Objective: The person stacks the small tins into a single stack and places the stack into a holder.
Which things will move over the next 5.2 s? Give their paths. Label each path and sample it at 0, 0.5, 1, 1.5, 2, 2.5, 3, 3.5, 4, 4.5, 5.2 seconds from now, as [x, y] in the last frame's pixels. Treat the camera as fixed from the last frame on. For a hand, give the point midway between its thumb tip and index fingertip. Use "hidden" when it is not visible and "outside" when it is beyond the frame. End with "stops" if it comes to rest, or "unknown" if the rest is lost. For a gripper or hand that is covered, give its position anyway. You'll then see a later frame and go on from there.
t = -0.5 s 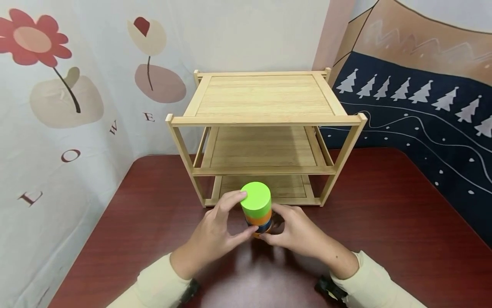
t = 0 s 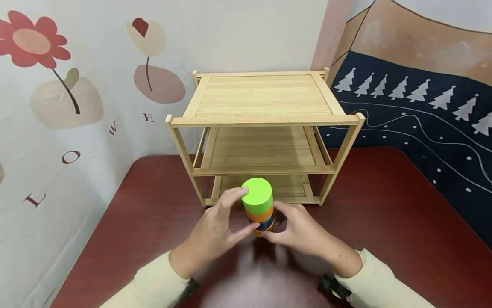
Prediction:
stack of green, orange and blue tins: [260, 208] [262, 202] [263, 197] [263, 194] [264, 191] [265, 184] [264, 176] [262, 171] [260, 170] [262, 165] [265, 150]
left hand: [245, 210] [247, 205] [246, 198] [245, 192] [247, 188] [248, 177] [243, 169] [240, 164] [239, 163] [241, 156] [244, 141]
right hand: [255, 225] [258, 219] [260, 216] [261, 213] [260, 209] [260, 203] [257, 196] [255, 192] [253, 191] [256, 188] [258, 177]

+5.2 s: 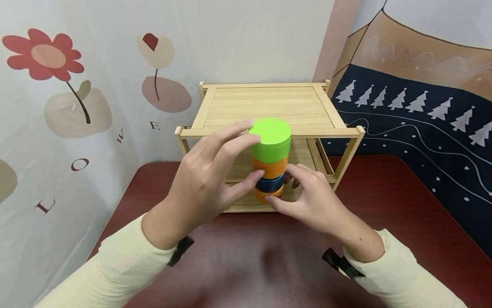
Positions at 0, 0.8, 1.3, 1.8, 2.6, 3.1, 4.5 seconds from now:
stack of green, orange and blue tins: [270, 161] [269, 144] [268, 132] [267, 122] [275, 104] [271, 93] [273, 78]
left hand: [252, 154] [251, 136] [251, 126] [250, 114] [257, 93] [253, 81] [259, 62]
right hand: [262, 186] [260, 173] [258, 163] [258, 154] [263, 138] [259, 129] [262, 111]

